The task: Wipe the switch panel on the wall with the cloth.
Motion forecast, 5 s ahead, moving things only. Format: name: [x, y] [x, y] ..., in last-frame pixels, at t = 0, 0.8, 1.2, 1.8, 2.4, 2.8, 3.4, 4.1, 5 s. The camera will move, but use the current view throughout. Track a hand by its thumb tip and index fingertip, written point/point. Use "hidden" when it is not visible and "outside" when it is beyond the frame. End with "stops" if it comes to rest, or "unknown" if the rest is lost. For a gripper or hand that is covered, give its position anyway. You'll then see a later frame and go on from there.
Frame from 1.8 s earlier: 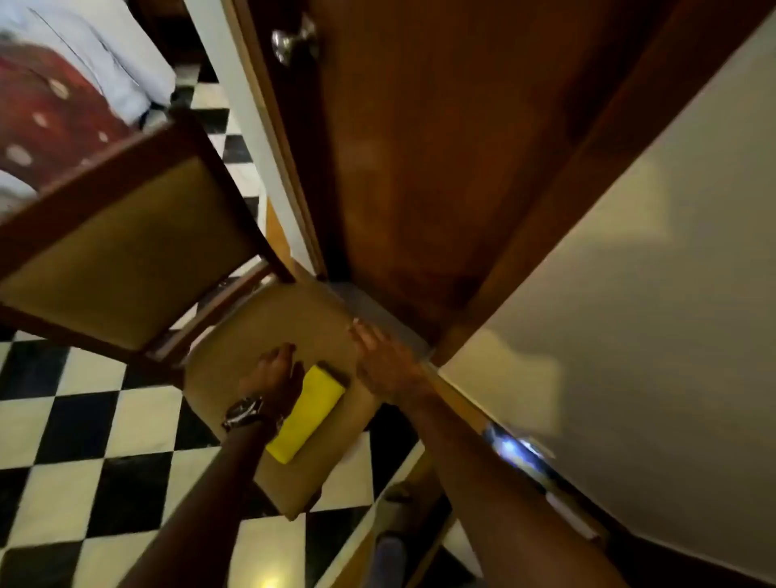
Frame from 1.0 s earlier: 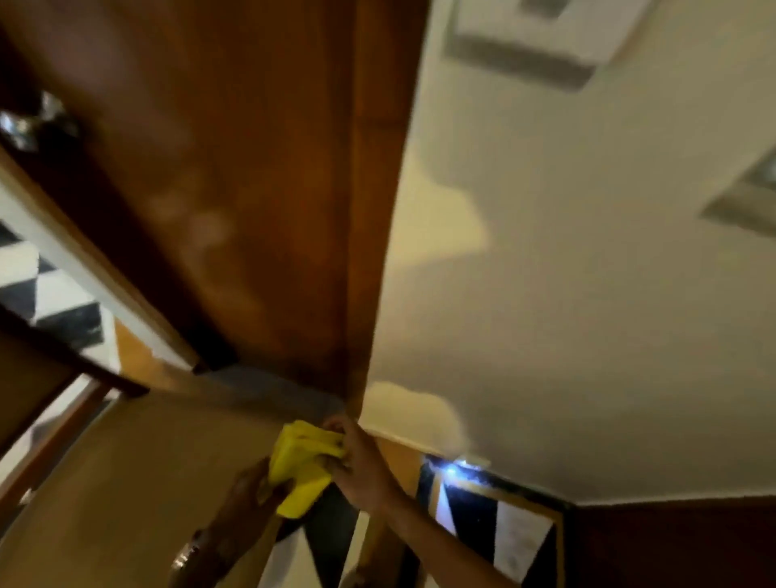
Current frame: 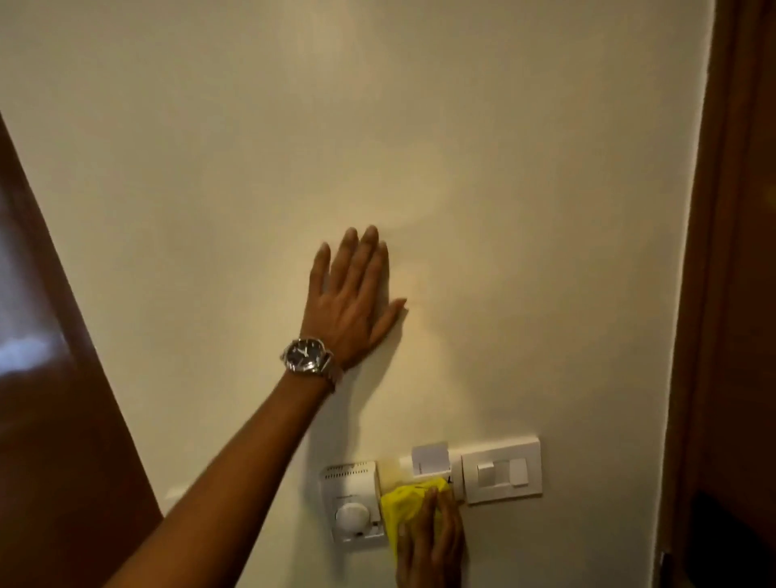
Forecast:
yellow cloth: [410, 512] [421, 508] [418, 500] [413, 509] [413, 513] [416, 512] [423, 498] [422, 500] [436, 520]
left hand: [397, 294]/[374, 245] [394, 289]/[372, 233] stops
right hand: [411, 524]/[435, 493] [408, 527]/[445, 488] [403, 516]/[433, 479] [401, 525]/[422, 487] [405, 531]/[435, 503] [414, 528]/[445, 495] [413, 513]/[446, 482] [413, 518]/[440, 482] [428, 539]/[401, 522]

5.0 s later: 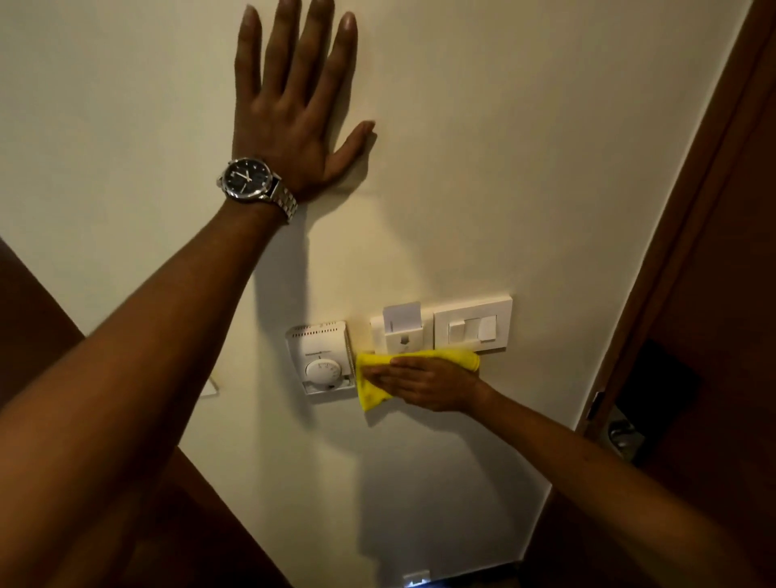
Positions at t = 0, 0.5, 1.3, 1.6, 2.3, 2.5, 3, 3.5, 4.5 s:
yellow cloth: [406, 371] [404, 366] [395, 359] [438, 364] [402, 351] [399, 373] [389, 391] [389, 378] [391, 361]
left hand: [364, 105]/[329, 9] [368, 109]/[330, 12] [362, 108]/[324, 26] [366, 107]/[323, 33] [366, 111]/[323, 34] [369, 110]/[329, 19] [367, 109]/[324, 31] [369, 110]/[327, 34] [368, 109]/[325, 39]
right hand: [397, 388]/[372, 375] [389, 381]/[365, 366] [380, 376]/[363, 352] [434, 374]/[420, 353] [404, 364]/[420, 333] [397, 385]/[415, 352] [384, 402]/[396, 381] [385, 387]/[407, 359] [387, 370]/[416, 354]

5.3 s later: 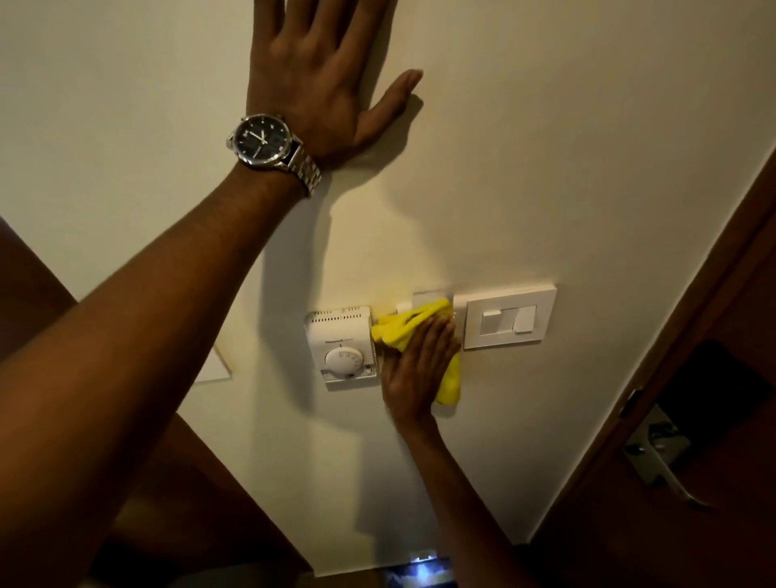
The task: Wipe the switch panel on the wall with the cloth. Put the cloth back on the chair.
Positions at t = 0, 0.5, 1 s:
yellow cloth: [415, 332] [362, 444] outside
left hand: [410, 54]/outside [345, 222]/[316, 160] outside
right hand: [398, 341]/[437, 316] [379, 429]/[380, 414] outside

